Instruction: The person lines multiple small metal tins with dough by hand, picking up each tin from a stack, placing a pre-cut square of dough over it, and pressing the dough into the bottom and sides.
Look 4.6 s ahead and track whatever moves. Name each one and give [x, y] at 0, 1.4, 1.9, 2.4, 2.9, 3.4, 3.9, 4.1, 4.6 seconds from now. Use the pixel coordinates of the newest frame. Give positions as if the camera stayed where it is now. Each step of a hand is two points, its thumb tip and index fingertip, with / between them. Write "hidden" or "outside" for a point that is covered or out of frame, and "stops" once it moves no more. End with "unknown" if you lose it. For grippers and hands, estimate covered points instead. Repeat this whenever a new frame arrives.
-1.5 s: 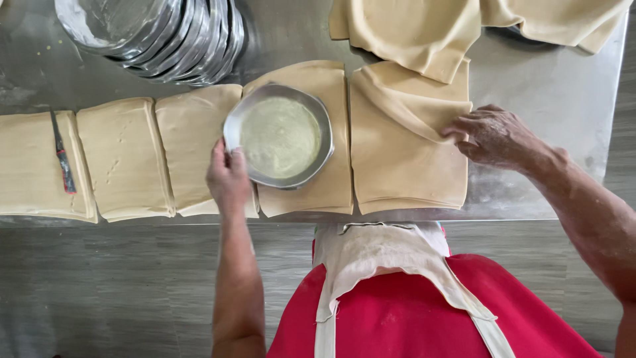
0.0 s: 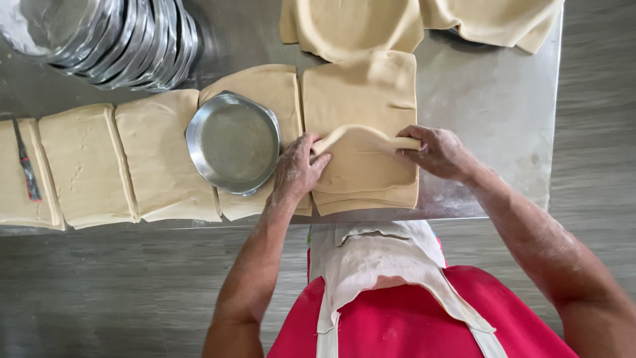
round metal tin: [234, 143] [234, 143] [234, 143] [234, 143] [234, 143] [306, 135] [329, 122] outside [420, 6]
square dough sheet: [365, 159] [321, 153] [283, 143] [294, 135] [305, 140] [303, 140] [328, 132] outside [396, 105]
left hand: [330, 157]/[317, 142] [301, 189]/[296, 185] [311, 123]/[290, 93] [363, 127]/[345, 97] [304, 149]/[302, 146] [295, 141]/[287, 134] [286, 139]/[280, 111] [322, 40]/[313, 22] outside
right hand: [400, 159]/[400, 142] [390, 176]/[391, 165] [355, 98]/[361, 74] [359, 107]/[357, 91] [382, 119]/[379, 98] [306, 146]/[301, 125] [433, 81]/[414, 68] [544, 107]/[523, 97] [544, 137]/[529, 125]

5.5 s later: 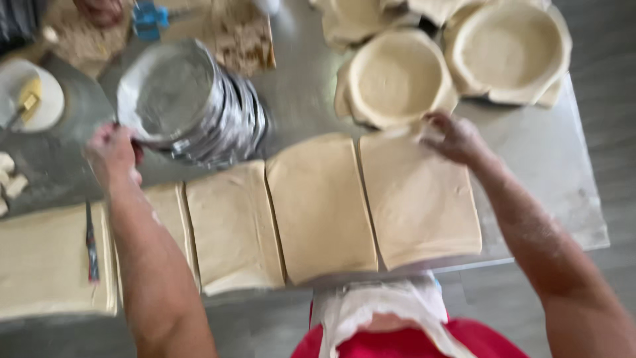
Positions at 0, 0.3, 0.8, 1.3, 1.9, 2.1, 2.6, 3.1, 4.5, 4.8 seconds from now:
round metal tin: [169, 92] [172, 109] [287, 240] [264, 268] [264, 268] [264, 268] [264, 268] [264, 268] [327, 228] [333, 225]
square dough sheet: [419, 199] [418, 220] [397, 225] [385, 239] [359, 260] [330, 269] [325, 238] [326, 257] [338, 220] [340, 220]
left hand: [130, 130]/[129, 127] [135, 137]/[133, 142] [261, 214]/[244, 201] [351, 228]/[343, 210] [317, 250]/[320, 241] [279, 268]/[284, 259] [312, 269]/[301, 256] [281, 239]/[276, 233] [285, 226]/[286, 218] [297, 229]/[295, 219]
right hand: [421, 141]/[427, 116] [419, 158]/[414, 143] [438, 226]/[428, 211] [415, 218]/[416, 200] [404, 223]/[395, 220] [390, 231]/[380, 227] [381, 239]/[380, 221] [366, 214]/[369, 206] [347, 268]/[336, 241] [324, 248]/[322, 239]

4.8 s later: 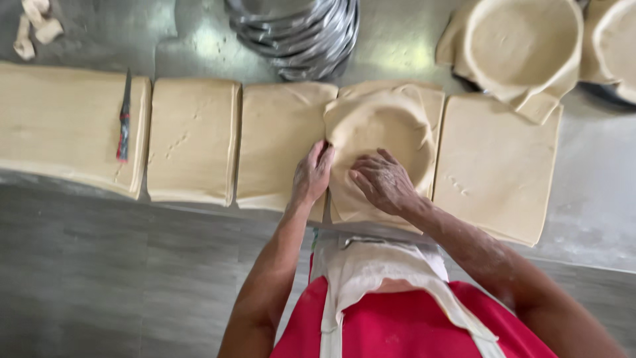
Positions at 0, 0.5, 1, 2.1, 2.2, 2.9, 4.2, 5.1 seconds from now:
round metal tin: [383, 147] [448, 123] [579, 22] hidden hidden hidden hidden hidden
round metal tin: outside outside outside [452, 119] [440, 152] [430, 137] stops
square dough sheet: [383, 149] [492, 122] [635, 74] stops
square dough sheet: [495, 169] [495, 169] [495, 169] [483, 173] [474, 171] [442, 163] [447, 188] [415, 197]
left hand: [330, 151]/[328, 142] [371, 135]/[373, 123] [444, 83]/[448, 79] [372, 175]/[372, 160] [389, 194]/[385, 163] [406, 102]/[405, 95] [410, 178]/[411, 155] [355, 182]/[355, 178]
right hand: [353, 179]/[351, 170] [516, 159]/[513, 137] [531, 185]/[531, 168] [521, 127]/[527, 125] [507, 128]/[515, 122] [478, 116]/[488, 103] [470, 186]/[474, 164] [475, 184]/[455, 183]

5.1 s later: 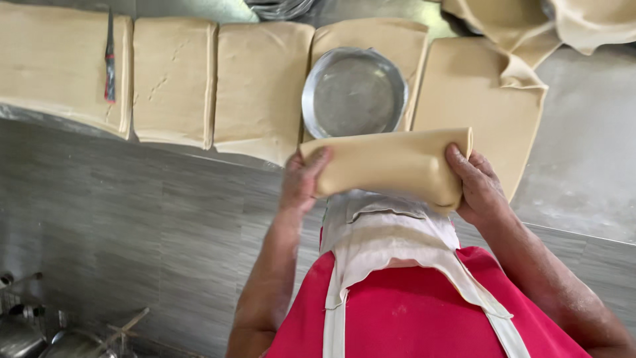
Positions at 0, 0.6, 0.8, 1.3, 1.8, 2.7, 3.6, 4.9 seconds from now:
round metal tin: [354, 96] [354, 96] [354, 96] [354, 96] [354, 96] [376, 112] [575, 145] outside
square dough sheet: [388, 167] [365, 145] [368, 152] [365, 106] [357, 111] [377, 113] [544, 146] outside
left hand: [326, 152]/[329, 148] [333, 175]/[327, 164] [331, 158]/[324, 154] [384, 104]/[363, 65] [402, 130]/[401, 95] [338, 94]/[328, 96] [422, 146]/[422, 138] outside
right hand: [455, 152]/[436, 151] [416, 173]/[419, 158] [420, 161]/[425, 148] [414, 115]/[428, 90] [415, 94]/[416, 85] [351, 167]/[354, 134] outside/[626, 120] [549, 123]/[570, 104]

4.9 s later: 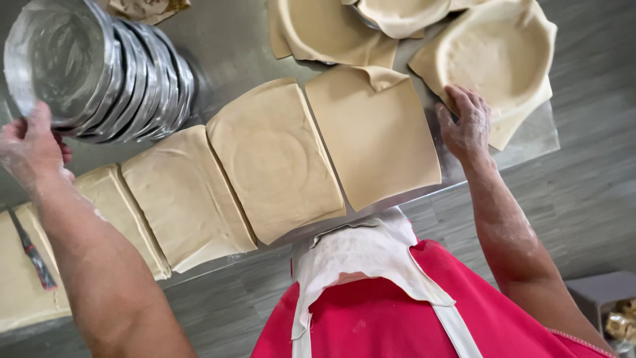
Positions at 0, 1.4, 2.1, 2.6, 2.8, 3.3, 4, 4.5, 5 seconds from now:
round metal tin: [60, 62] [166, 228] [166, 228] [166, 228] [166, 228] [166, 228] [166, 228] [255, 167] [355, 143]
square dough sheet: [493, 64] [430, 147] stops
square dough sheet: [376, 134] [334, 203] [207, 274] [270, 211] [227, 236] [222, 192] [225, 191] [228, 189] [322, 168]
left hand: [43, 111]/[46, 123] [337, 171]/[324, 151] [235, 226]/[239, 215] [302, 218]/[294, 211] [270, 205]/[267, 206] [302, 149]/[268, 126] [303, 203]/[304, 190] [257, 153]/[259, 148] [325, 158]/[323, 134]
right hand: [444, 110]/[452, 89] [391, 159]/[394, 145] [355, 159]/[347, 158] [375, 186]/[368, 173] [341, 163]/[342, 149] [318, 140]/[316, 125] [324, 124]/[320, 113] [282, 199]/[276, 171] [327, 139]/[320, 129]

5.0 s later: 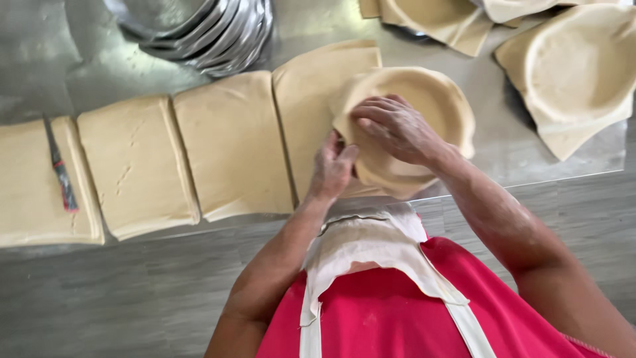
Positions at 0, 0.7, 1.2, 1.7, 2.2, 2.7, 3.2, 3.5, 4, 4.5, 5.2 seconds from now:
round metal tin: [407, 124] [473, 114] hidden hidden hidden hidden hidden hidden hidden hidden hidden
round metal tin: [159, 10] [159, 10] [178, 14] [231, 167] [271, 125] [326, 124] stops
square dough sheet: [407, 127] [442, 128] stops
square dough sheet: [313, 104] [313, 104] [368, 138] [376, 163] [351, 161] [340, 192] [362, 187] [347, 190] [342, 161] [309, 148] [317, 137]
left hand: [356, 146]/[354, 123] [120, 76]/[94, 77] [124, 41]/[125, 39] [213, 194]/[187, 189] [248, 156]/[216, 141] [279, 148]/[319, 138] [309, 186]/[318, 171] [281, 179]/[284, 169] [318, 204]/[311, 194] [300, 136]/[284, 118] [317, 188]/[318, 181]
right hand: [363, 126]/[355, 116] [369, 93]/[366, 71] [368, 57]/[373, 51] [402, 196]/[390, 172] [377, 156]/[378, 143] [351, 199]/[336, 198] [416, 160]/[391, 154] [411, 148]/[398, 142] [393, 184]/[391, 173] [356, 129]/[359, 105] [366, 120]/[367, 100]

